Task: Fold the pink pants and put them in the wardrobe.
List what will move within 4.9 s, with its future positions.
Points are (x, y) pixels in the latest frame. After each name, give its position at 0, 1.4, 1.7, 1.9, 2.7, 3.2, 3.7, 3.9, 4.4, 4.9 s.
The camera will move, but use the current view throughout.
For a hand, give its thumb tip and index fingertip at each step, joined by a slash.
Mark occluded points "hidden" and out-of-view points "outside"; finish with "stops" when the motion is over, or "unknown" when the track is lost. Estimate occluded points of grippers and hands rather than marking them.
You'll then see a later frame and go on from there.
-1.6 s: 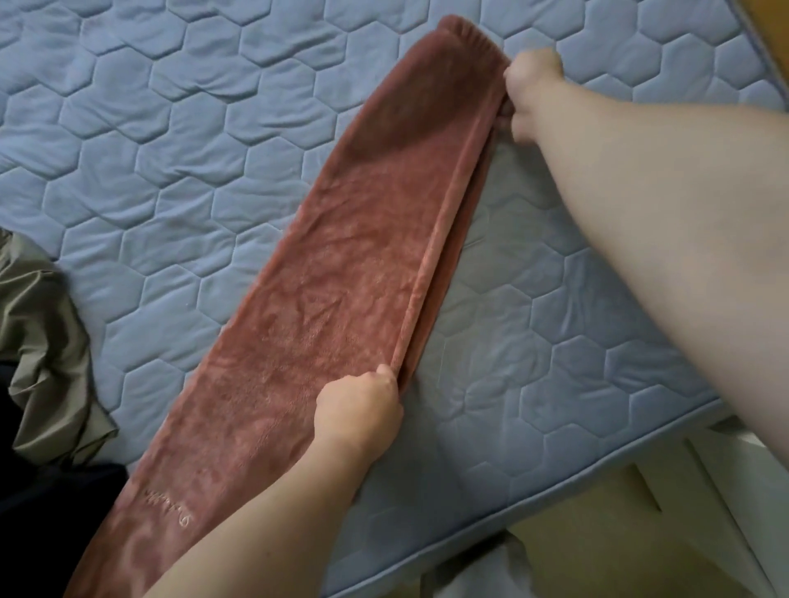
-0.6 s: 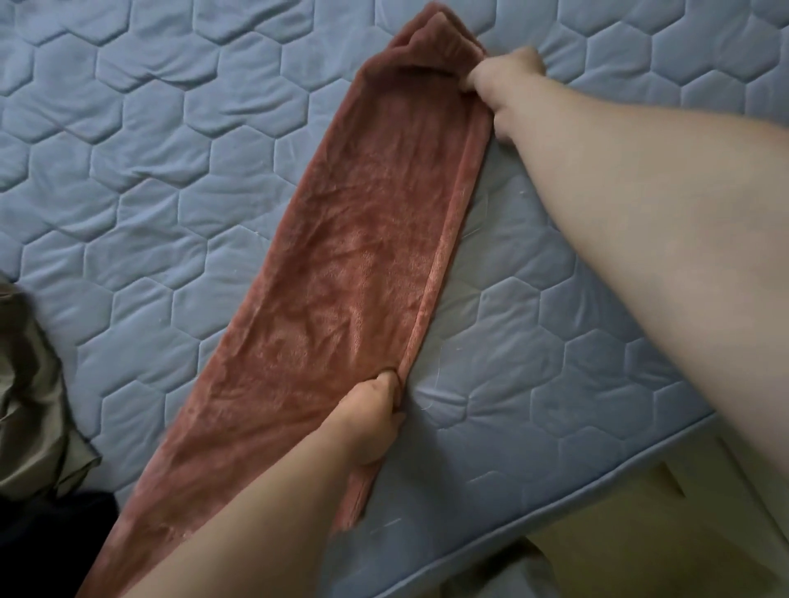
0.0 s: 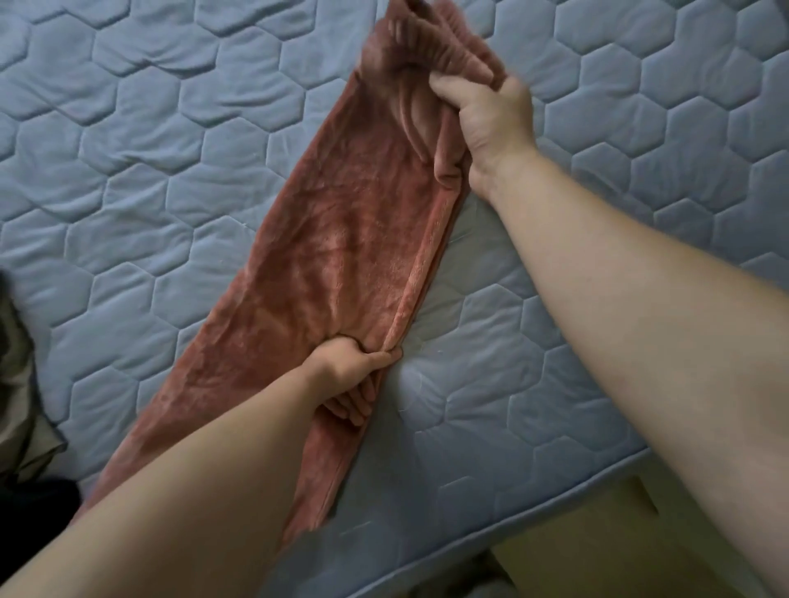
pink fleece pants: (327, 284) (105, 594) (121, 582) (131, 570) outside hidden (80, 562) (205, 477) (229, 470) (287, 463)
left hand: (402, 353)/(371, 399) outside outside outside outside unknown
right hand: (426, 88)/(441, 79) outside outside outside outside outside (258, 516)/(206, 535) (414, 470)/(357, 497) (399, 554)/(402, 555) outside/(425, 512)

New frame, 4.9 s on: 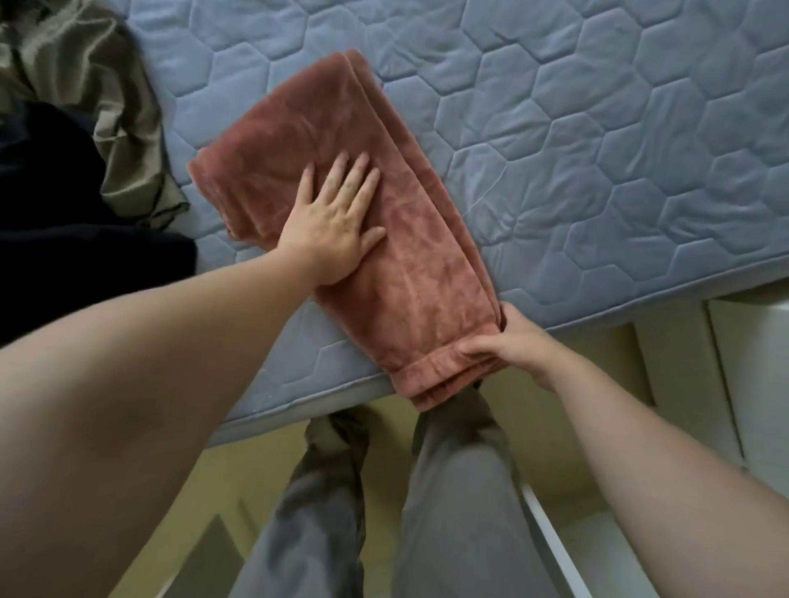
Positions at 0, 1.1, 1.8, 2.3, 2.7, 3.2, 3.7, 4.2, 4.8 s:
pink fleece pants: (376, 240) (377, 247) (386, 243) (369, 215) (389, 217) (490, 252) (439, 247) (418, 244) (411, 243)
left hand: (384, 227)/(369, 170) (360, 117)/(365, 107) (371, 95)/(367, 73) (432, 281)/(431, 230) (447, 264)/(440, 215) (541, 269)/(512, 228) (416, 156)/(458, 216) (411, 218)/(389, 214) (386, 216)/(356, 226)
right hand: (456, 348)/(477, 313) (463, 260)/(478, 265) (479, 265)/(493, 279) (468, 326)/(481, 344) (485, 308)/(509, 307) (601, 272)/(657, 273) (478, 202)/(532, 187) (459, 256)/(446, 224) (449, 238)/(463, 261)

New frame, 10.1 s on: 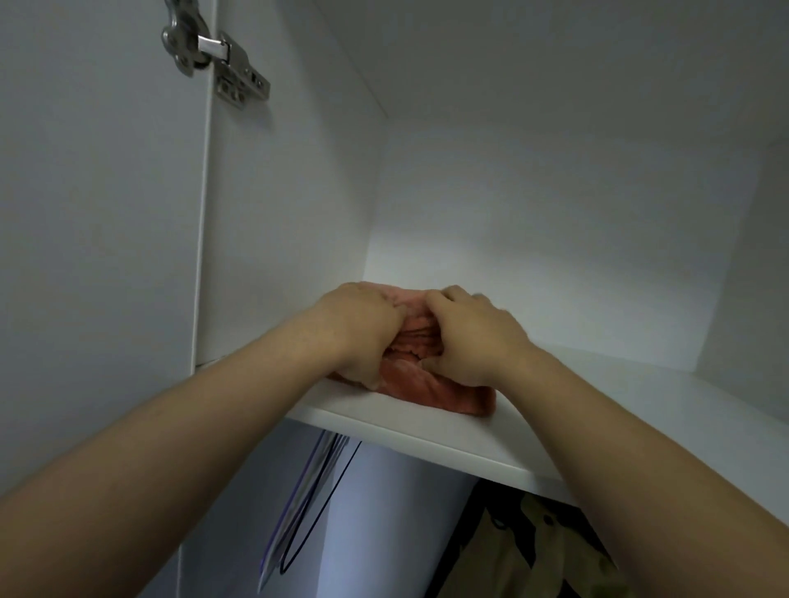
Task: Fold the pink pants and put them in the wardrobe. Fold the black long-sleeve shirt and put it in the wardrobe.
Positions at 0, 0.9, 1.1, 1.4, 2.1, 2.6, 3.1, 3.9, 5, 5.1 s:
pink fleece pants: (413, 348) (395, 294) (395, 292) (394, 291) (385, 282) hidden hidden hidden hidden hidden
left hand: (387, 379)/(396, 327) (362, 312)/(381, 281) (363, 309)/(382, 281) (366, 318)/(377, 293) (475, 323)/(458, 329) outside unknown
right hand: (419, 357)/(424, 306) (407, 323)/(403, 307) (408, 321)/(403, 305) (406, 325)/(401, 304) (534, 331)/(533, 332) outside unknown

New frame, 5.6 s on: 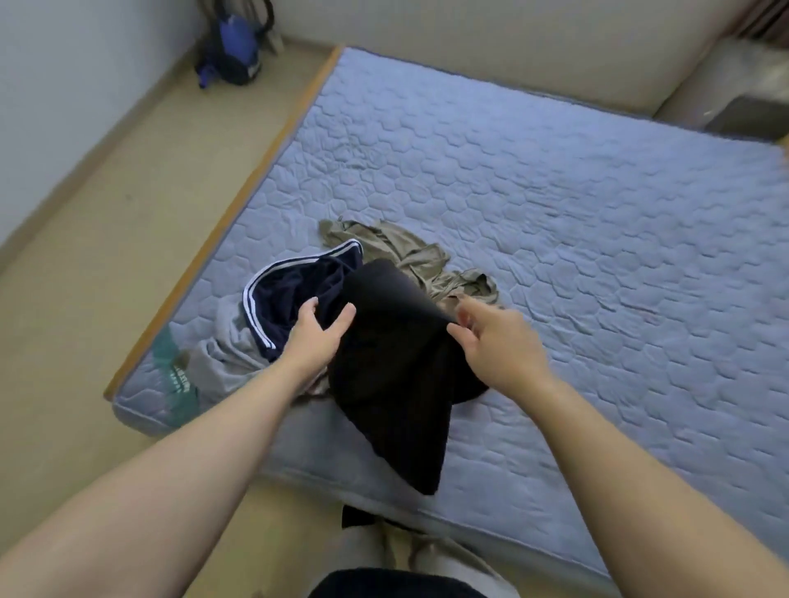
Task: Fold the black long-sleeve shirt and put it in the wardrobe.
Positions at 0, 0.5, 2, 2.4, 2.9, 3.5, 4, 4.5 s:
black long-sleeve shirt with bear print: (397, 364) (463, 371) (744, 383) outside (770, 484) outside (786, 479) outside
left hand: (354, 304)/(317, 302) (487, 228)/(469, 287) outside outside outside outside outside unknown
right hand: (451, 322)/(463, 323) (589, 284)/(611, 292) outside outside outside outside outside unknown

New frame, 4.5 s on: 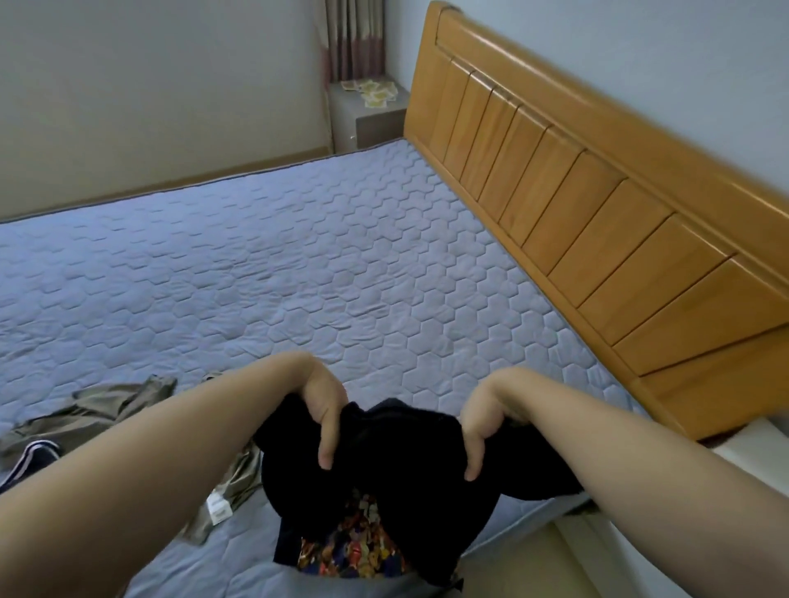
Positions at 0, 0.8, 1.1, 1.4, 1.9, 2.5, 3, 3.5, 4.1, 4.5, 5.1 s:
black long-sleeve shirt with bear print: (386, 329) (400, 158) (413, 286) (396, 362) (383, 396) (385, 426) (387, 414) (397, 398) (408, 394) (409, 397) (407, 403)

